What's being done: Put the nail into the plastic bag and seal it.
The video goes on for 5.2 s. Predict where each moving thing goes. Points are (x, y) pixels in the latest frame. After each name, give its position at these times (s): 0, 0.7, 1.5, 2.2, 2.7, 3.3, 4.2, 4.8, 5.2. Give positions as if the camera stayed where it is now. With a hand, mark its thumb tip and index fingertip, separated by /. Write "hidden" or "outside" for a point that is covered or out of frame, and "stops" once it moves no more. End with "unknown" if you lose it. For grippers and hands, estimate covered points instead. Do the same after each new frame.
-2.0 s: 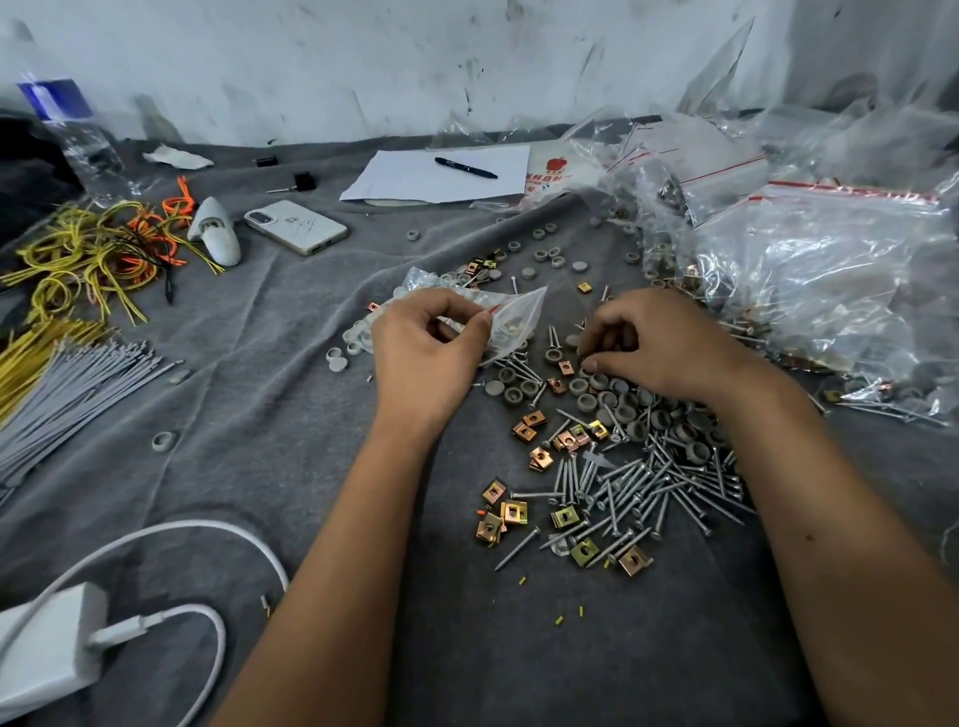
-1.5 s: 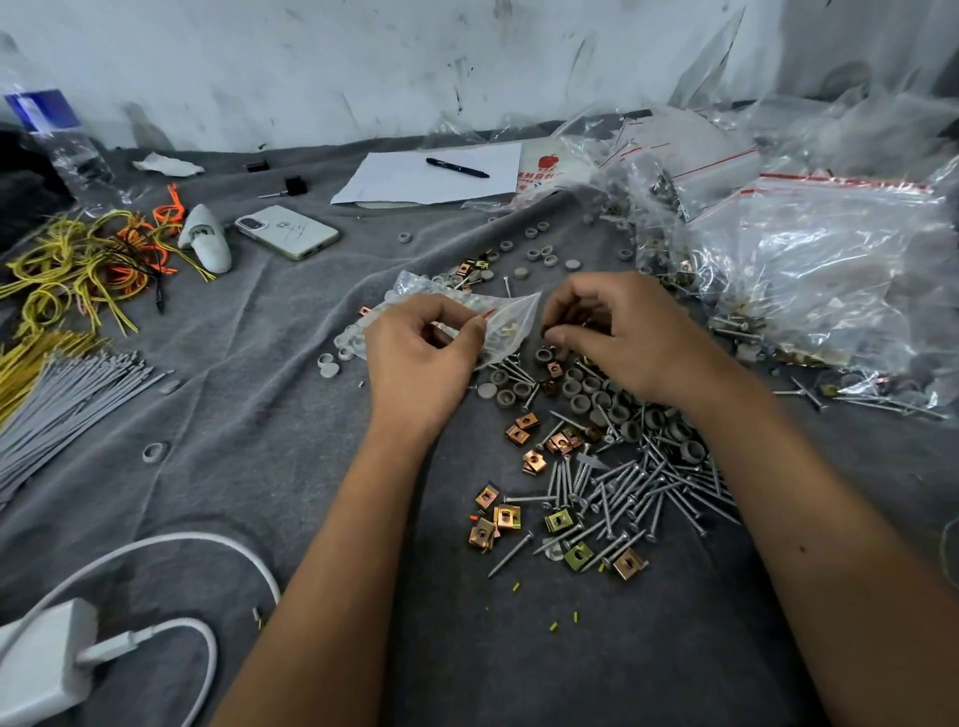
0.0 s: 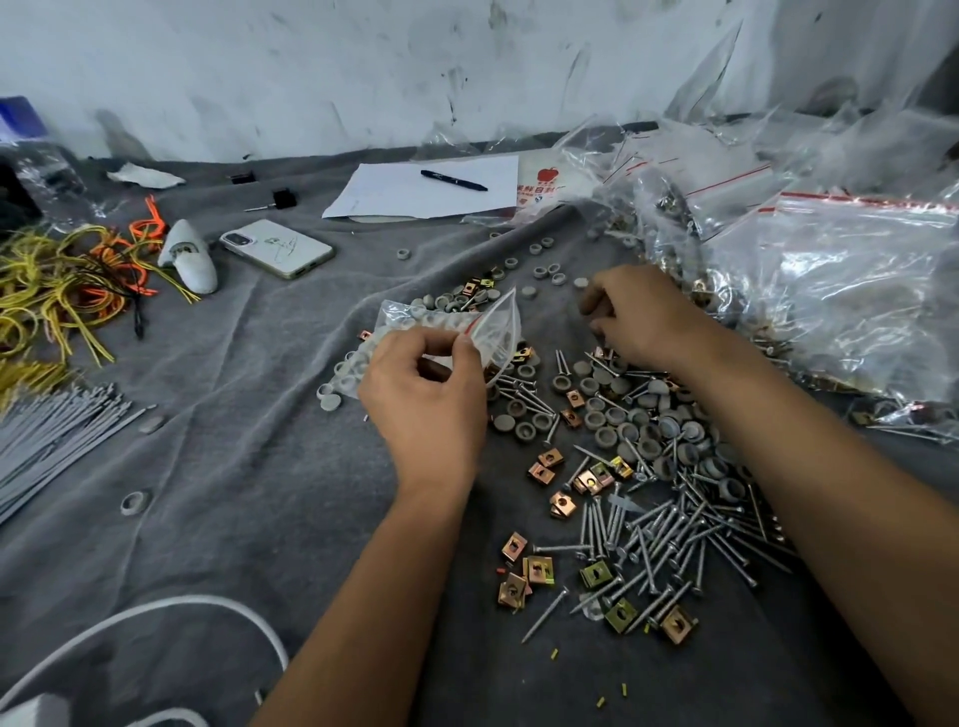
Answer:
clear zip bag with red strip: (457, 327) (437, 322) (386, 318) (392, 318) (386, 321) (407, 324) (419, 337) (432, 326) (431, 324)
left hand: (459, 338)/(469, 345) (475, 339)/(482, 346) (372, 346)/(383, 353) (372, 345)/(382, 352) (369, 346)/(381, 355) (400, 336)/(410, 346) (500, 341)/(502, 352) (475, 337)/(484, 350) (456, 334)/(468, 349)
right hand: (599, 319)/(587, 311) (514, 350)/(509, 338) (461, 310)/(444, 302) (486, 336)/(497, 338) (462, 351)/(447, 349) (540, 363)/(545, 351) (532, 354)/(526, 316) (540, 392)/(540, 370) (583, 331)/(583, 332)

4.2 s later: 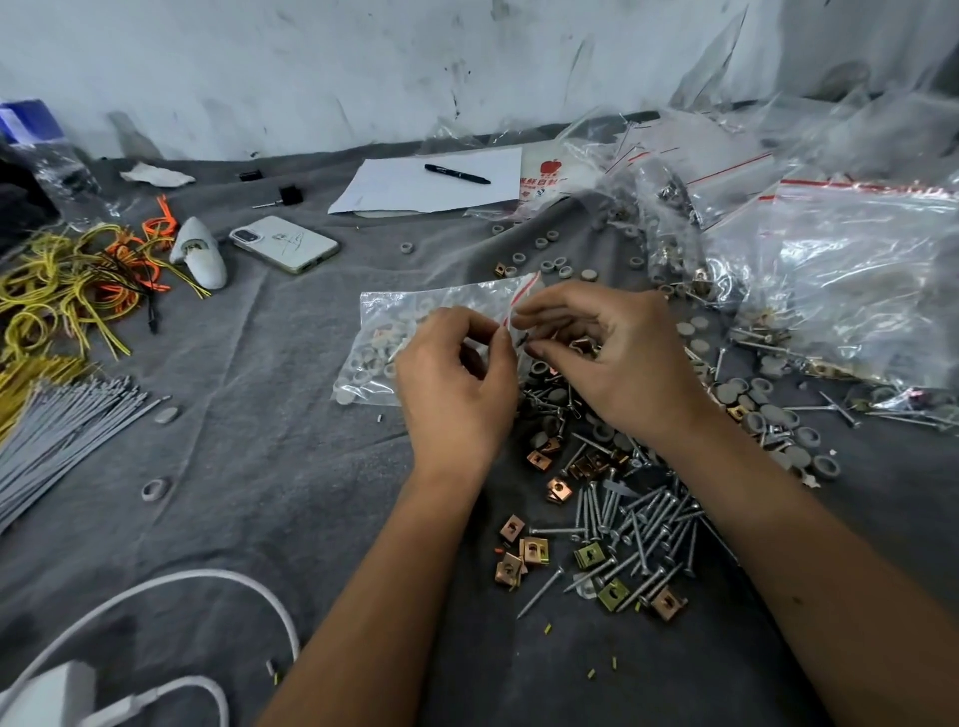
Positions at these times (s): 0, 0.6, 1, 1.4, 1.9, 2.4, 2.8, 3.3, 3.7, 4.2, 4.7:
clear zip bag with red strip: (420, 327) (432, 317) (430, 314) (426, 313) (428, 317) (419, 321) (432, 317) stops
left hand: (498, 330)/(500, 341) (474, 327)/(483, 340) (455, 323)/(467, 338) (450, 323)/(462, 336) (482, 324)/(489, 340) (499, 332)/(498, 346) (467, 322)/(474, 339) (462, 323)/(473, 336) (457, 324)/(468, 339) (458, 324)/(470, 335) (471, 323)/(480, 337)
right hand: (529, 343)/(523, 306) (539, 381)/(540, 360) (581, 320)/(582, 321) (574, 324)/(568, 305) (568, 307)/(571, 301) (529, 355)/(524, 342) (545, 330)/(553, 320) (555, 363)/(559, 359) (570, 335)/(566, 312) (574, 313)/(579, 324) (547, 327)/(549, 291)

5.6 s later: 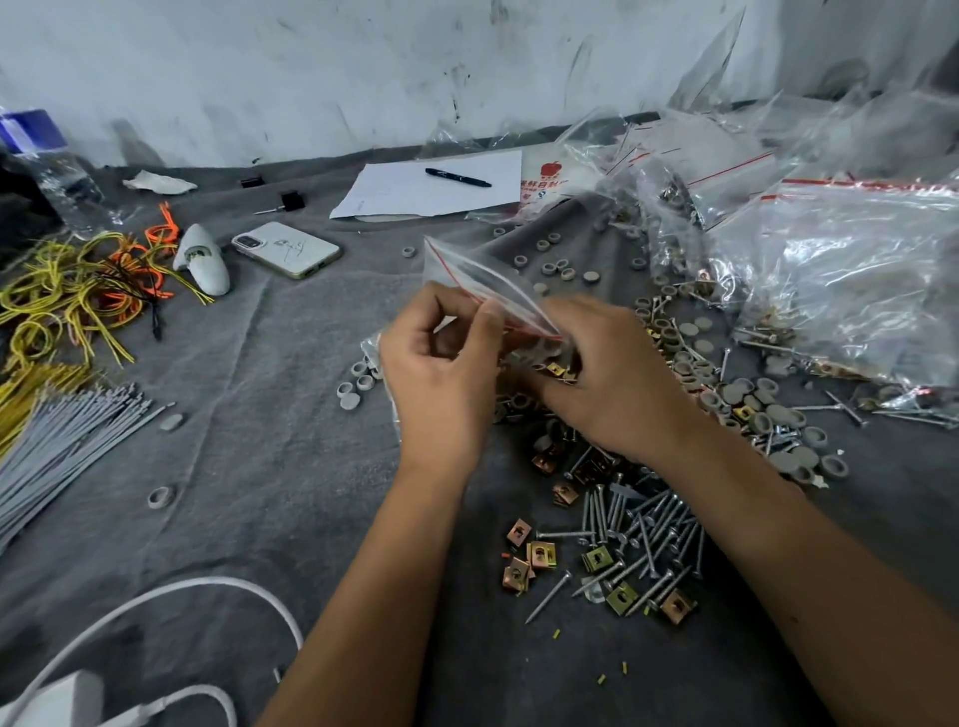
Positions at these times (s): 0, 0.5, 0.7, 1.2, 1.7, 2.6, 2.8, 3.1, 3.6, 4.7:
clear zip bag with red strip: (487, 315) (548, 300) (597, 286) (570, 288) (578, 296) (553, 407) (557, 412) (562, 440) stops
left hand: (489, 304)/(485, 330) (478, 296)/(476, 280) (527, 325)/(520, 313) (473, 317)/(489, 332) (495, 317)/(504, 339) (500, 321)/(507, 325) (495, 312)/(467, 304) (528, 342)/(518, 335) (534, 336)/(526, 340) (525, 336)/(523, 340)
right hand: (505, 364)/(510, 323) (611, 255)/(595, 228) (667, 216)/(639, 226) (607, 259)/(581, 293) (638, 249)/(599, 284) (596, 284)/(587, 307) (593, 288)/(585, 296) (543, 336)/(535, 329) (543, 339)/(553, 336) (546, 332)/(551, 331)

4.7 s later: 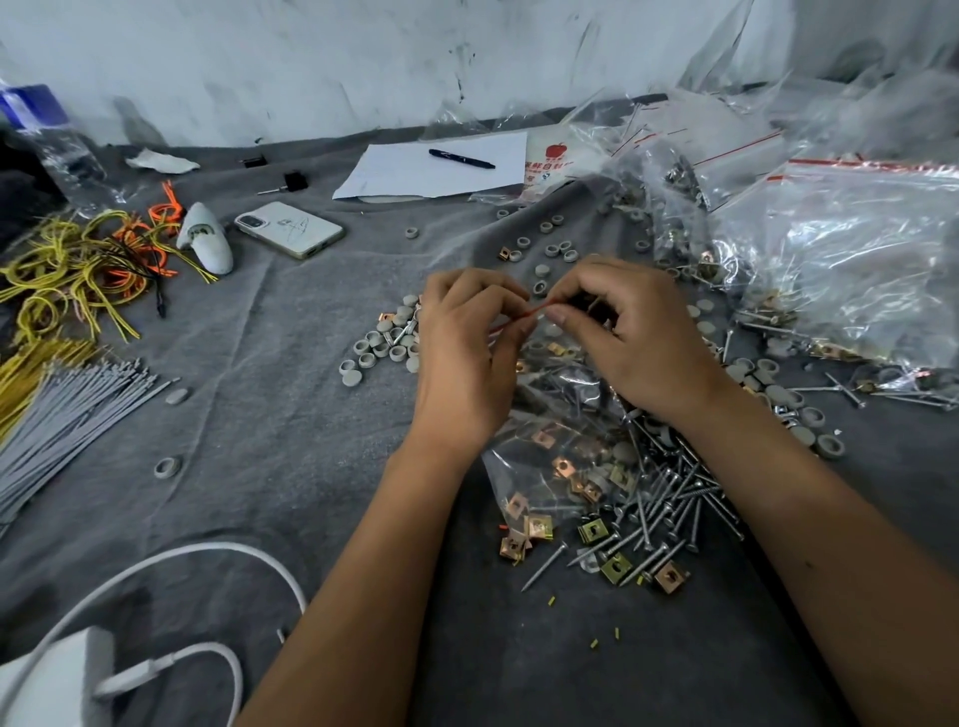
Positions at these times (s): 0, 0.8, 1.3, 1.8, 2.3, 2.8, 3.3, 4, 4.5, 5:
left hand: (526, 315)/(524, 318) (529, 330)/(525, 329) (529, 323)/(523, 320) (536, 330)/(526, 326) (541, 329)/(531, 327) (538, 332)/(526, 328) (537, 339)/(527, 337) (531, 329)/(530, 330) (516, 312)/(519, 311) (518, 312)/(514, 308)
right hand: (547, 310)/(552, 310) (561, 305)/(560, 303) (553, 313)/(553, 312) (550, 325)/(550, 313) (546, 328)/(544, 316) (549, 329)/(555, 317) (545, 330)/(553, 321) (537, 333)/(542, 323) (546, 321)/(549, 311) (557, 321)/(560, 309)

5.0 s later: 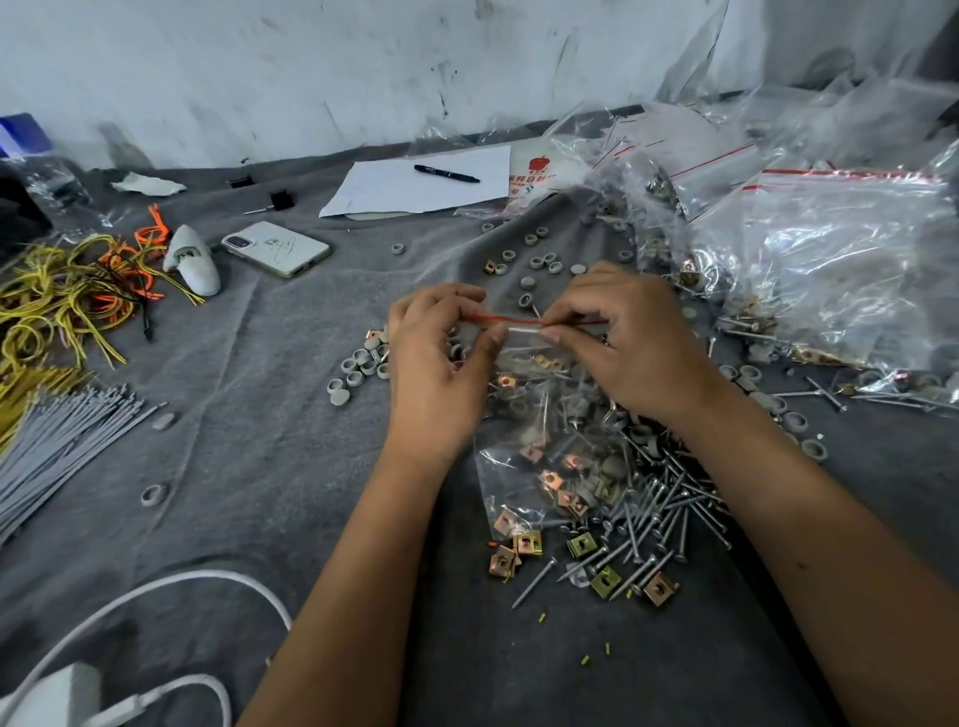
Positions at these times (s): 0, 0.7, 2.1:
clear zip bag with red strip: (545, 424) (544, 428) (848, 171)
left hand: (502, 328)/(498, 323) (486, 335)/(488, 342) (794, 200)/(789, 193)
right hand: (541, 335)/(544, 323) (541, 335)/(546, 324) (931, 170)/(906, 236)

